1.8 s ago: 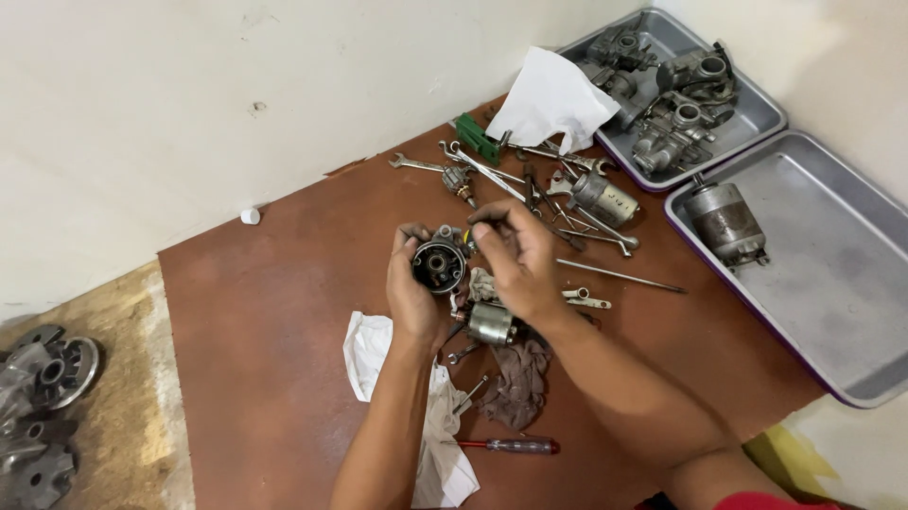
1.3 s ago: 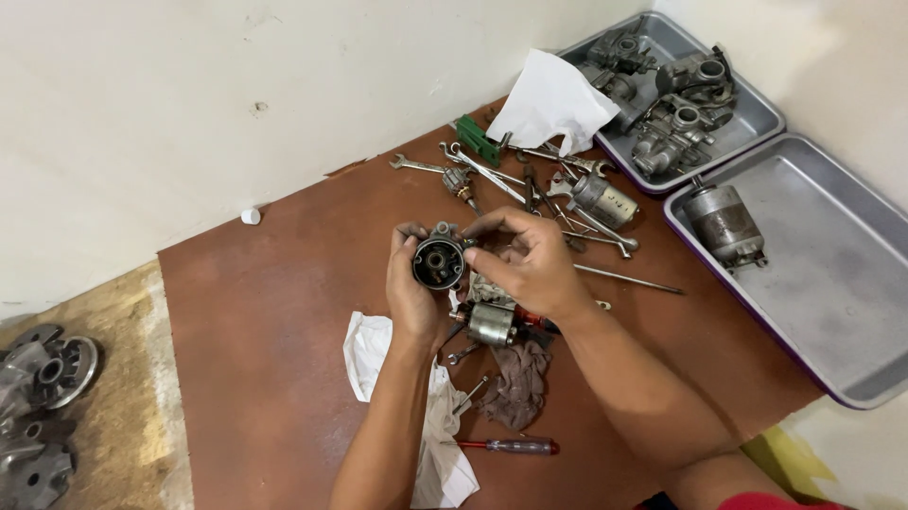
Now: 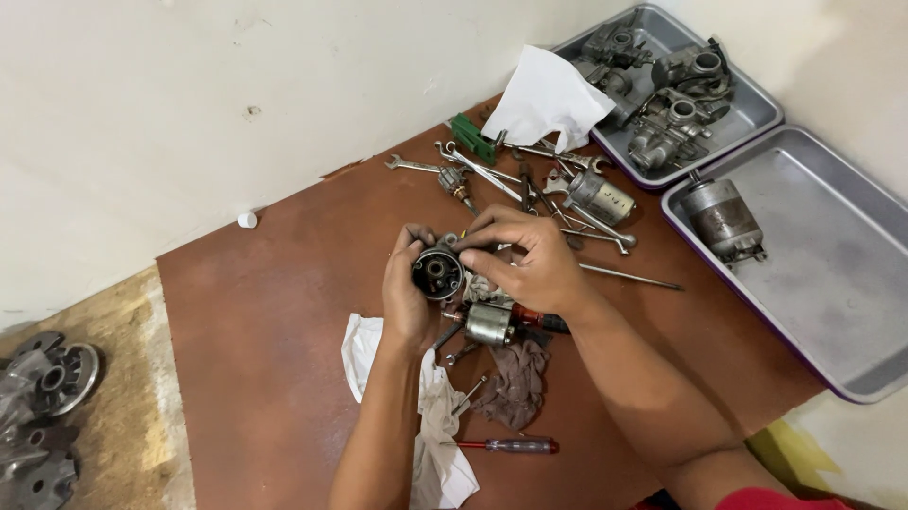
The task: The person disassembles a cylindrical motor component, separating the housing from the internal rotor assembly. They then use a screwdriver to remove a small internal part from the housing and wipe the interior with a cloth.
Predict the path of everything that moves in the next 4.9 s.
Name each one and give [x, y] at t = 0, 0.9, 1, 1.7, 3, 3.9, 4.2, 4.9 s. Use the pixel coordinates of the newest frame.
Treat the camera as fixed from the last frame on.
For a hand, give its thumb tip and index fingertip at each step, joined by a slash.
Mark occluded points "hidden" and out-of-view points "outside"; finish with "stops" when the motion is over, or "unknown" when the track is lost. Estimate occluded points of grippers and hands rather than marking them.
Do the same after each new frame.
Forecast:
round metal motor end cap: [437, 272] [441, 279] [440, 282] [441, 296] [451, 314] [459, 323] [463, 322] [461, 298]
left hand: [416, 242]/[426, 243] [423, 250]/[437, 248] [424, 252]/[438, 250] [424, 251]/[447, 271] [436, 259]/[469, 276] [453, 258]/[468, 277] [456, 255]/[470, 263] [407, 238]/[467, 249]
right hand: [463, 255]/[459, 249] [463, 265]/[460, 257] [464, 267]/[459, 260] [462, 281]/[457, 276] [471, 293]/[459, 296] [469, 296]/[459, 296] [468, 295]/[458, 282] [463, 266]/[452, 262]

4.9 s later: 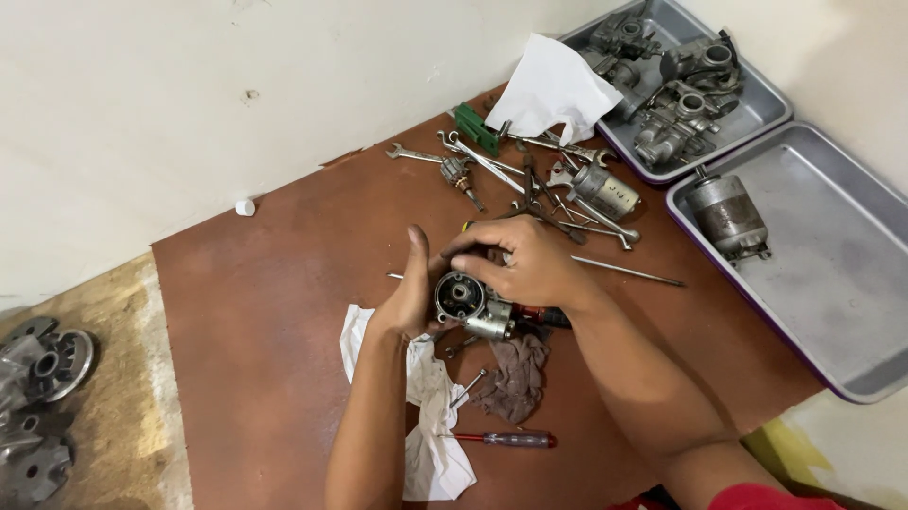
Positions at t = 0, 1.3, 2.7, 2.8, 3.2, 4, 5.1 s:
round metal motor end cap: [460, 295] [441, 260] [435, 268] [434, 270] [432, 268] [434, 267] [349, 239]
left hand: [405, 234]/[467, 245] [351, 236]/[435, 203] [359, 217]/[426, 207] [360, 219]/[428, 208] [355, 217]/[424, 208] [355, 217]/[420, 204] [244, 222]/[318, 191]
right hand: [462, 262]/[451, 258] [430, 299]/[431, 224] [451, 290]/[441, 272] [449, 291]/[441, 274] [445, 273]/[440, 273] [446, 300]/[424, 241] [474, 340]/[476, 290]

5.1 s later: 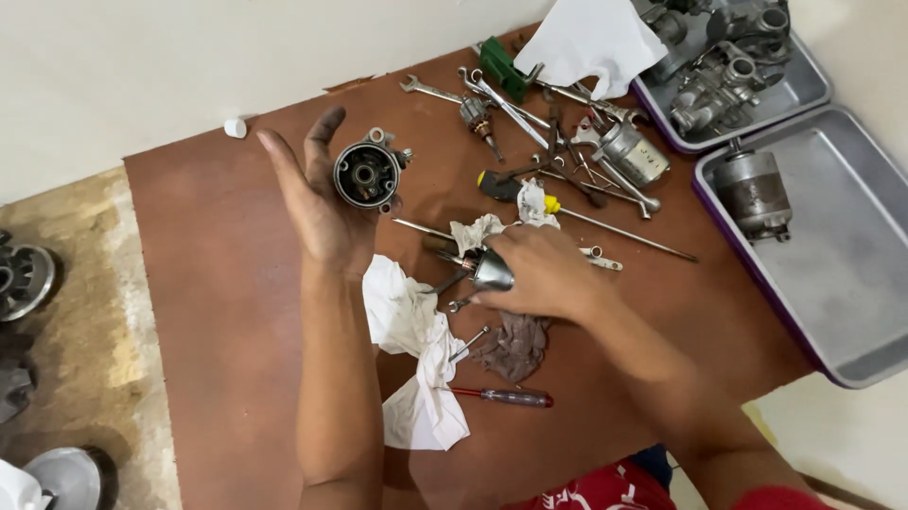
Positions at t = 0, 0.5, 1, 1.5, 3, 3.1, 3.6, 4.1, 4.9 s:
round metal motor end cap: [367, 174] [374, 175] [375, 172] [375, 173] [414, 194] [416, 195] [431, 210] [458, 215] [449, 217]
silver cylindrical motor housing with rotor: [494, 269] [494, 274] [495, 281] [496, 276] [491, 290] [491, 285] [489, 273] [484, 253] [487, 251]
left hand: [250, 139]/[332, 113] [263, 139]/[342, 118] [271, 141]/[351, 103] [275, 139]/[352, 103] [307, 138]/[389, 117] [314, 145]/[393, 121] [362, 150]/[418, 120] [437, 216]/[452, 119] [405, 214]/[447, 129]
right hand: [486, 300]/[492, 246] [485, 298]/[487, 250] [487, 301]/[486, 257] [485, 291]/[482, 251] [469, 302]/[485, 291] [472, 301]/[492, 293] [472, 297]/[488, 280] [460, 258]/[481, 255] [466, 262]/[487, 257]

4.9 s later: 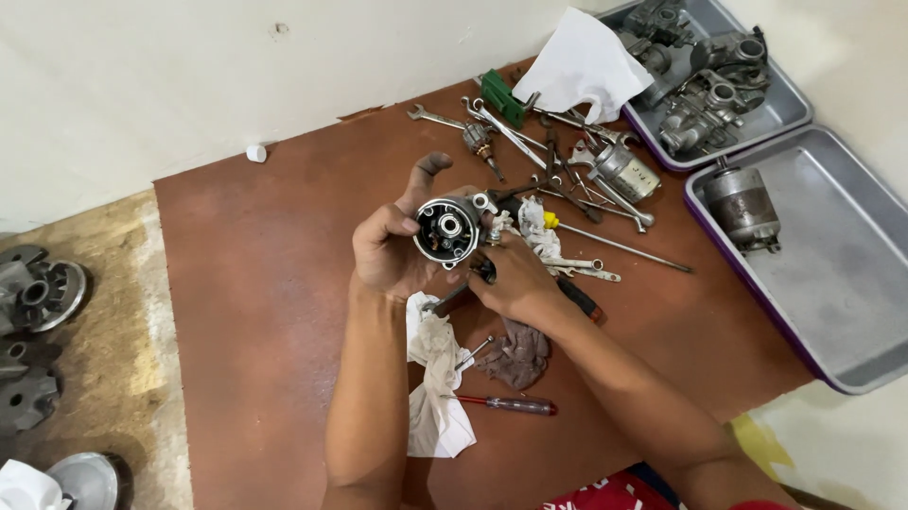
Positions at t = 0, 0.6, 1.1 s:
silver cylindrical motor housing with rotor: [484, 268] [481, 283] [497, 286]
left hand: [407, 225]/[445, 153] [411, 211]/[442, 148] [397, 201]/[423, 140]
right hand: [463, 278]/[484, 274] [473, 304]/[478, 259] [494, 309]/[499, 264]

